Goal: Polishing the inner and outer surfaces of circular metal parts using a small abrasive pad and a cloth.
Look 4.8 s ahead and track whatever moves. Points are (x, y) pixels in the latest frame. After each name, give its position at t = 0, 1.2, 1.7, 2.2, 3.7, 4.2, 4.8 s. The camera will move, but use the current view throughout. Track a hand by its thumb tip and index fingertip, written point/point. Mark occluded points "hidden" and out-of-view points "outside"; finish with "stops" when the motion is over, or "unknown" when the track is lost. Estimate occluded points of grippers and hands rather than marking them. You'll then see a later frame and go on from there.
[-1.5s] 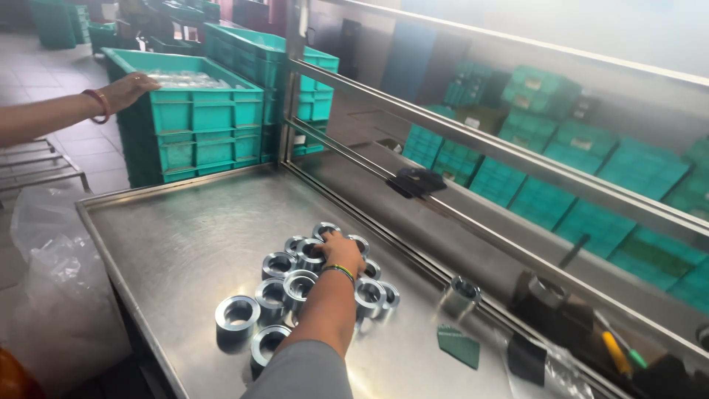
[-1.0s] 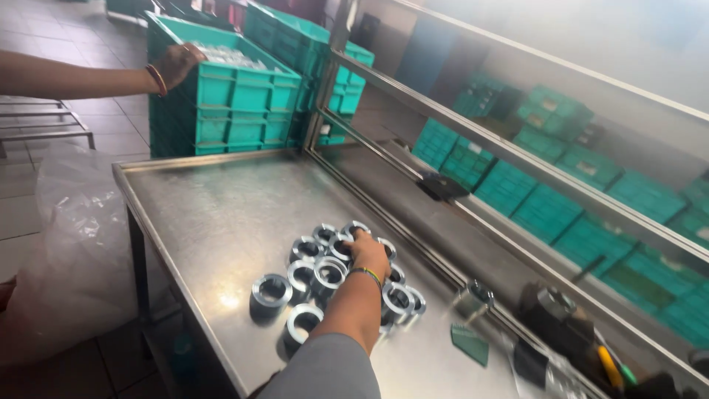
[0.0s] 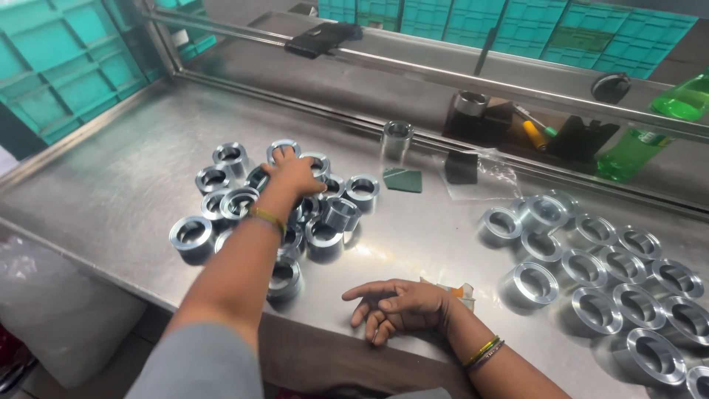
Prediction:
shiny steel ring: (342, 214) (423, 228) (434, 236) (430, 236) (419, 232) (423, 247) (410, 248)
left hand: (329, 191)/(316, 166) (417, 249)/(417, 227) (421, 261)/(430, 229) (422, 262)/(428, 230) (414, 229)/(418, 224) (402, 213)/(418, 228) (390, 206)/(401, 225)
right hand: (384, 302)/(347, 297) (456, 222)/(415, 233) (448, 222)/(427, 222) (432, 232)/(428, 219) (445, 224)/(426, 228) (419, 239)/(421, 233) (439, 227)/(426, 239)

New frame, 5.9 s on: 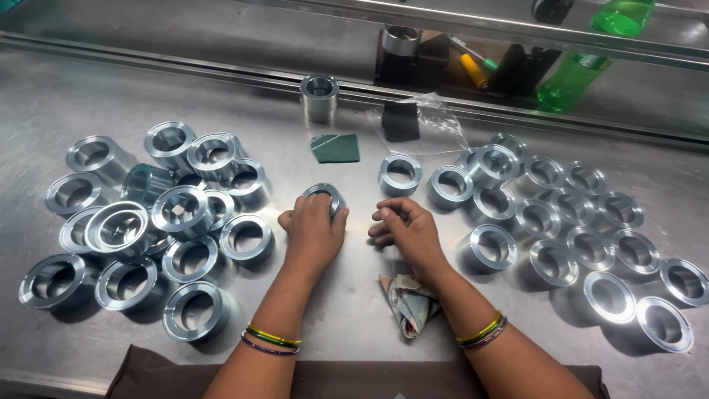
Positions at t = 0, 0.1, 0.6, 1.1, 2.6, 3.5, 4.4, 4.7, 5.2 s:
shiny steel ring: (321, 199) (335, 200) (381, 213) (386, 218) (343, 208) (355, 213) (369, 209) (358, 217) (355, 216)
green abrasive pad: (335, 147) (335, 147) (335, 147) (335, 147) (335, 147) (335, 147) (335, 147) (352, 171) (375, 174)
crumpled patterned cloth: (410, 304) (410, 304) (410, 304) (410, 304) (385, 317) (338, 223) (434, 300) stops
left hand: (344, 217)/(331, 213) (348, 209)/(339, 209) (376, 238)/(373, 212) (378, 246)/(383, 216) (364, 230)/(341, 199) (366, 219)/(360, 202) (380, 229)/(367, 200) (369, 228)/(363, 212) (362, 229)/(361, 212)
right hand: (383, 214)/(378, 208) (385, 209)/(376, 207) (366, 224)/(380, 181) (395, 199)/(374, 198) (400, 345)/(372, 301) (350, 210)/(351, 203) (376, 179)/(365, 155) (362, 196)/(358, 159) (381, 156)/(369, 162)

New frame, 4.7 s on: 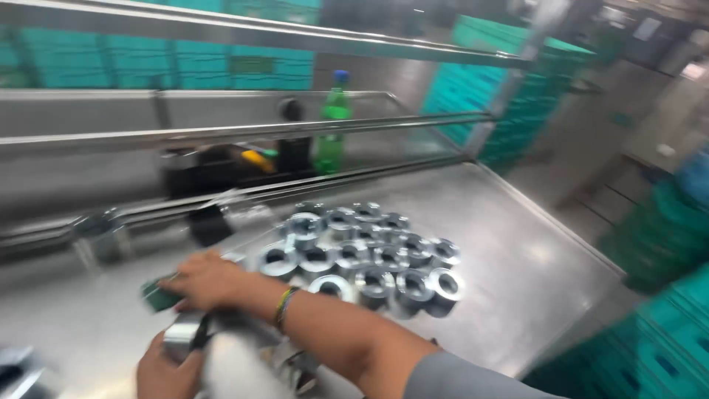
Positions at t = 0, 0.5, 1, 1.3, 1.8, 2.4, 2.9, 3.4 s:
shiny steel ring: (184, 336) (184, 338) (190, 361) (198, 343) (206, 325) (146, 321) (161, 327) (176, 332)
green abrasive pad: (160, 294) (185, 284) hidden hidden hidden (207, 325) (119, 324) (119, 324)
left hand: (203, 340)/(191, 328) (200, 347)/(192, 330) (204, 355)/(189, 337) (214, 345)/(189, 316) (212, 342)/(196, 313) (174, 327)/(145, 309) (182, 339)/(154, 314) (192, 347)/(184, 327)
right hand: (180, 312)/(160, 279) (182, 265)/(172, 275) (146, 345)/(130, 336) (160, 327)/(141, 316) (166, 298)/(153, 299) (220, 274)/(212, 280) (169, 340)/(166, 294) (213, 290)/(203, 290)

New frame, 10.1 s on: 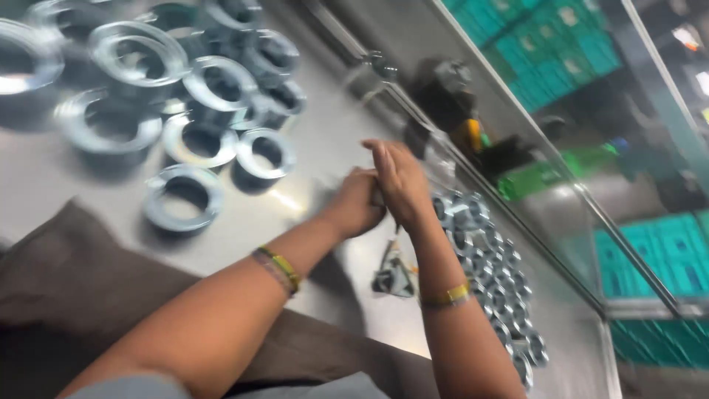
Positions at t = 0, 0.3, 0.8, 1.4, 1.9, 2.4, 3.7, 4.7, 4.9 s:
shiny steel ring: (379, 195) (360, 189) (401, 187) (398, 179) (403, 187) (385, 183) (490, 254) stops
shiny steel ring: (282, 99) (282, 99) (282, 99) (282, 99) (282, 99) (282, 99) (369, 146) (412, 201) (417, 200)
green abrasive pad: (416, 225) (417, 222) (419, 218) (368, 155) stops
left hand: (384, 203)/(389, 183) (385, 205)/(397, 172) (405, 207)/(421, 177) (404, 202)/(412, 173) (404, 212)/(412, 174) (388, 174)/(390, 172) (383, 165)/(375, 154) (400, 222)/(414, 187) (401, 222)/(415, 187)
right hand: (386, 145)/(366, 146) (388, 139)/(367, 143) (428, 149)/(388, 168) (413, 167)/(408, 152) (426, 177)/(409, 164) (420, 188)/(399, 187) (430, 219)/(428, 211) (433, 192)/(414, 182) (425, 198)/(429, 174)

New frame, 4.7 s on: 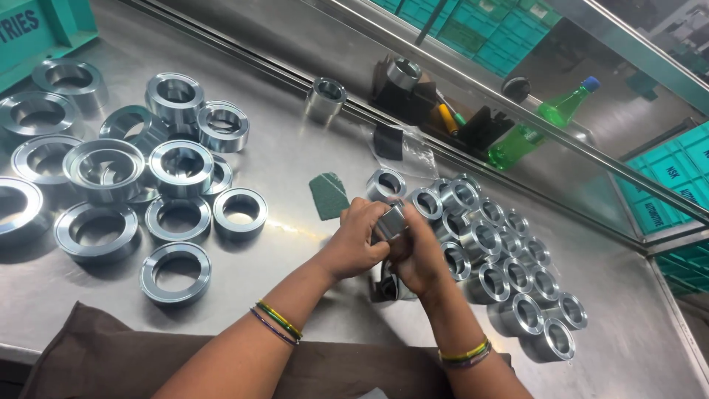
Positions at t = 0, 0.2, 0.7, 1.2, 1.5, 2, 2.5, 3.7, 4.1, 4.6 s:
shiny steel ring: (391, 222) (395, 220) (391, 223) (356, 195) (336, 192) (347, 200) (365, 261) (340, 277) (367, 264) (379, 258)
green abrasive pad: (328, 195) (328, 195) (328, 195) (328, 195) (328, 195) (370, 240) hidden hidden hidden hidden
left hand: (384, 246)/(388, 209) (385, 246)/(389, 209) (393, 248)/(393, 213) (362, 215)/(350, 190) (349, 207)/(340, 200) (352, 221)/(340, 191) (380, 274)/(385, 253) (371, 282)/(383, 251) (365, 274)/(372, 242) (374, 272)/(378, 245)
right hand: (404, 211)/(385, 205) (396, 221)/(396, 195) (412, 206)/(381, 211) (371, 238)/(371, 216) (346, 261)/(353, 224) (389, 243)/(384, 226) (372, 239)/(368, 228) (360, 238)/(351, 227) (375, 243)/(373, 211) (378, 242)/(368, 210)

